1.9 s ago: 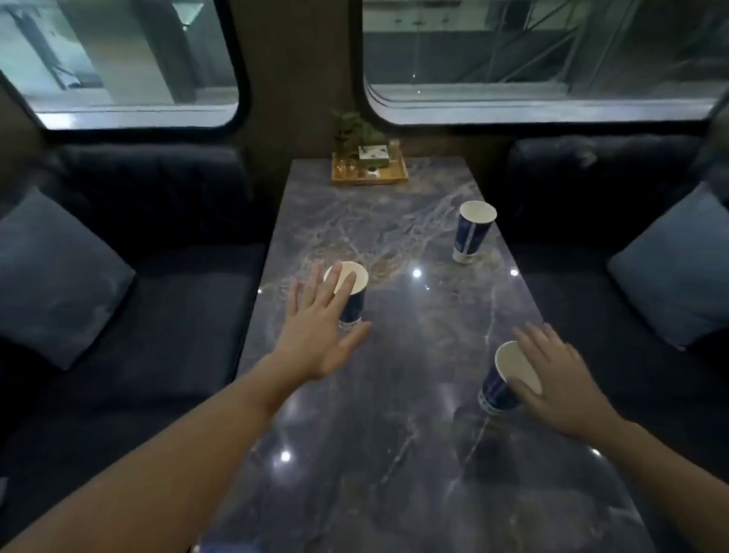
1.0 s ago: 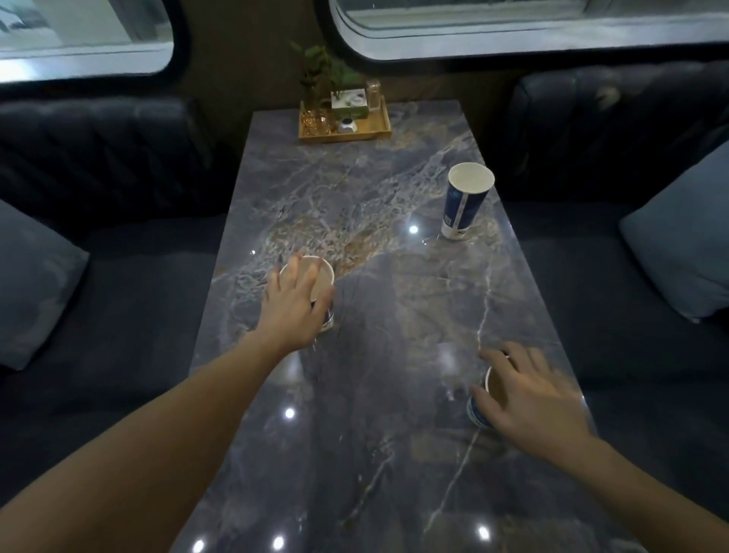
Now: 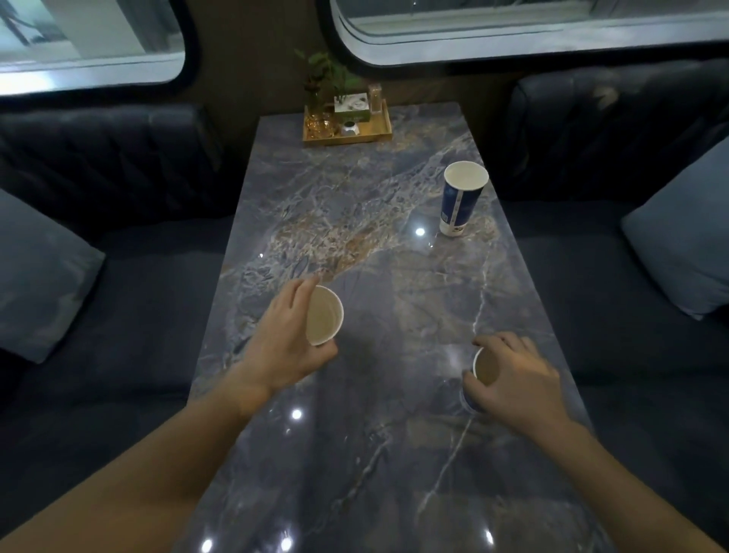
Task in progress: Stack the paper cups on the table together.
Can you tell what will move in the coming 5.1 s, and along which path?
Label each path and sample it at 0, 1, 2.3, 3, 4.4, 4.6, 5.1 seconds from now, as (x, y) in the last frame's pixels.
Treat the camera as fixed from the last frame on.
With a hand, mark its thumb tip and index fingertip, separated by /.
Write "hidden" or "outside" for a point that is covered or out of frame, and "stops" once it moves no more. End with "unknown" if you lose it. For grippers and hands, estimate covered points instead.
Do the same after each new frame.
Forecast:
blue and white paper cup: (317, 319) (320, 430) (377, 459) (369, 516) (374, 394) (371, 369) (372, 318)
blue and white paper cup: (483, 374) (429, 418) (385, 435) (375, 397) (395, 341) (387, 331) (383, 295)
left hand: (336, 346)/(318, 278) (357, 453)/(304, 368) (410, 493)/(363, 385) (379, 423)/(383, 408) (415, 395)/(387, 357) (407, 380)/(380, 339) (402, 335)/(373, 287)
right hand: (467, 379)/(475, 348) (479, 396)/(479, 372) (416, 444)/(418, 385) (407, 448)/(396, 392) (435, 342)/(427, 323) (457, 278)/(464, 251) (433, 176)/(448, 141)

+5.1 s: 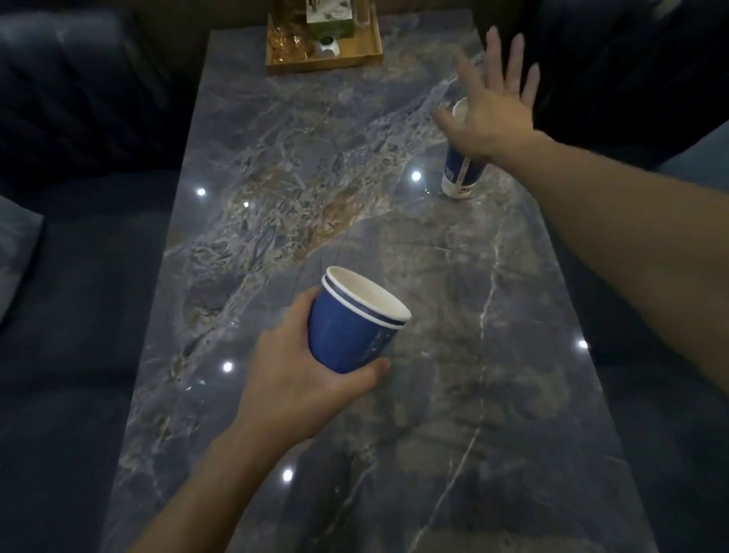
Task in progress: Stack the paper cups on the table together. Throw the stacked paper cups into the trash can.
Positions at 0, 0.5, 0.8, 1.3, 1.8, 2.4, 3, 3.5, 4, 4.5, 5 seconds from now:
blue and white paper cup: (345, 344) (354, 353) (337, 377) (319, 460) outside outside outside outside outside outside hidden
blue and white paper cup: (364, 300) (374, 310) (355, 327) (346, 398) (343, 517) outside outside outside outside hidden hidden
blue and white paper cup: (464, 157) (464, 155) (472, 160) (468, 261) (521, 524) outside outside outside hidden hidden hidden
left hand: (389, 372)/(348, 296) (397, 378)/(357, 309) (385, 402)/(342, 332) (375, 483)/(333, 414) outside/(326, 529) outside outside outside outside outside outside
right hand: (437, 118)/(461, 63) (455, 135)/(448, 116) (460, 152)/(453, 131) (474, 234)/(483, 210) (586, 446)/(602, 404) outside outside outside outside unknown

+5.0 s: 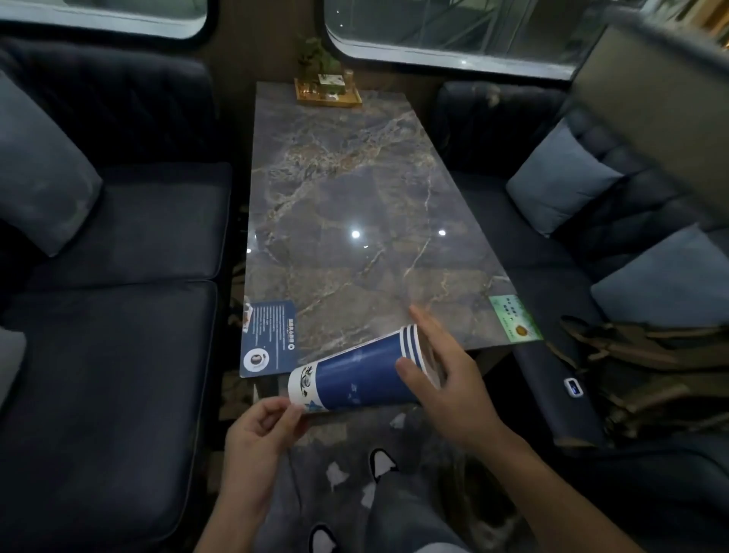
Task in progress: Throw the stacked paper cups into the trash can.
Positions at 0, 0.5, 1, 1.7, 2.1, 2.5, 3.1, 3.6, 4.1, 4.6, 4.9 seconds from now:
blue and white paper cup: (358, 375) (357, 385) (482, 400) (609, 467) (608, 480) (572, 471) (517, 491) (485, 500) (478, 494) (472, 479) (472, 479)
blue and white paper cup: (412, 355) (409, 370) (537, 412) (665, 504) (663, 528) (616, 527) (543, 536) (499, 533) (483, 510) (471, 473) (471, 473)
blue and white paper cup: (421, 353) (417, 368) (542, 413) (668, 508) (667, 534) (619, 534) (546, 543) (502, 540) (486, 517) (470, 470) (470, 470)
left hand: (302, 413)/(300, 410) (319, 420)/(309, 416) (445, 410)/(448, 405) (596, 451)/(598, 447) (598, 448)/(598, 445) (566, 428)/(571, 426) (509, 443)/(514, 444) (479, 467)/(485, 464) (483, 473)/(479, 470) (474, 471)/(475, 474) (466, 470)/(464, 473)
right hand: (401, 357)/(410, 307) (434, 374)/(424, 376) (577, 432)/(577, 432) (727, 533)/outside (716, 548)/outside (639, 531)/(637, 532) (551, 530)/(551, 529) (509, 526)/(510, 528) (496, 501)/(495, 503) (487, 497)/(483, 496) (489, 502)/(493, 504)

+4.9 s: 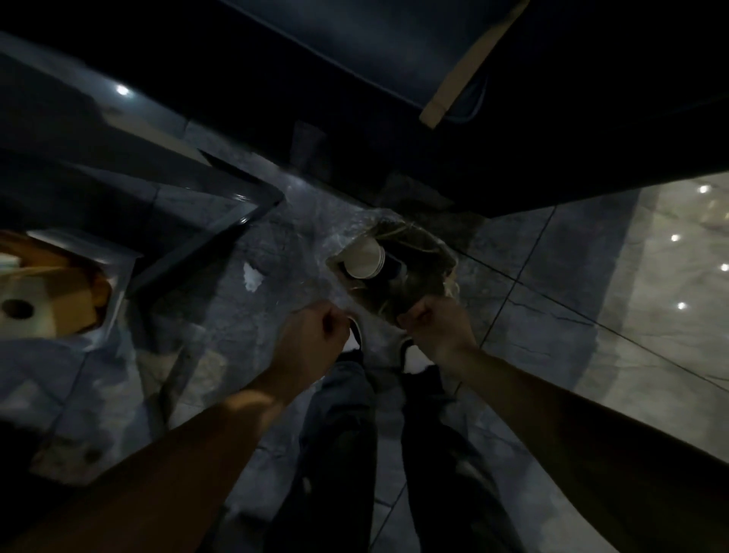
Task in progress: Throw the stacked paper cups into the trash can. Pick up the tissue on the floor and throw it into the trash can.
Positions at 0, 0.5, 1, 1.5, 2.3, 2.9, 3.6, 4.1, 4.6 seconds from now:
crumpled white tissue: (259, 404) (259, 404) (259, 404) (259, 404) (259, 404) (261, 401) (247, 369) (235, 342) (234, 346)
crumpled white tissue: (308, 373) (308, 373) (308, 373) (308, 373) (308, 373) (308, 373) (286, 347) (270, 327) hidden
left hand: (340, 319)/(341, 329) (295, 385)/(299, 396) (268, 437)/(270, 438) (264, 384)/(256, 382) (256, 395)/(248, 392) (256, 416)/(252, 408) unknown
right hand: (405, 317)/(409, 325) (353, 355)/(371, 359) (305, 400)/(313, 394) (294, 370)/(297, 365) (302, 364)/(300, 363) (326, 353)/(316, 362) unknown

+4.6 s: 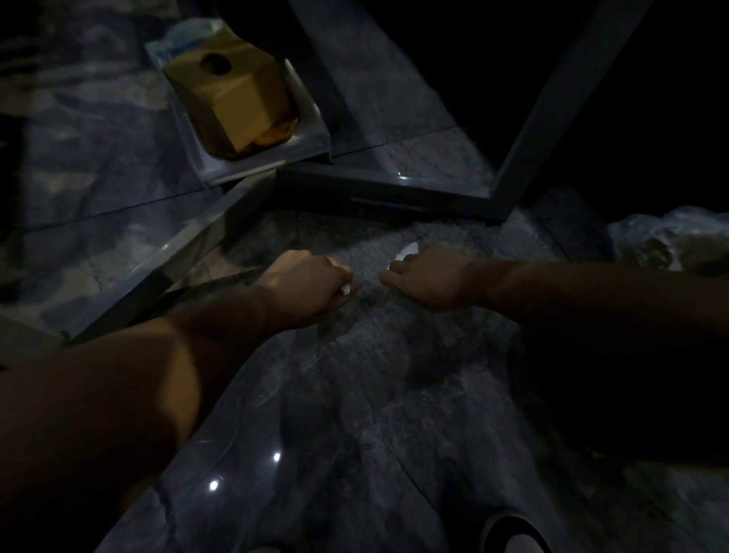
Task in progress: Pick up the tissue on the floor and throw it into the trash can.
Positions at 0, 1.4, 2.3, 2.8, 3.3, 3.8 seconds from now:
crumpled white tissue: (345, 287) (321, 266) (387, 226) (541, 232) outside outside
crumpled white tissue: hidden (399, 256) (482, 202) (678, 153) outside outside
small white tissue: (406, 253) (392, 263) (478, 203) (662, 150) outside outside
left hand: (363, 280)/(342, 282) (306, 228)/(338, 254) (377, 178)/(411, 213) (549, 176)/(567, 221) outside outside
right hand: (402, 286)/(378, 270) (385, 263)/(386, 263) (446, 188)/(447, 176) (648, 96)/(631, 94) outside outside

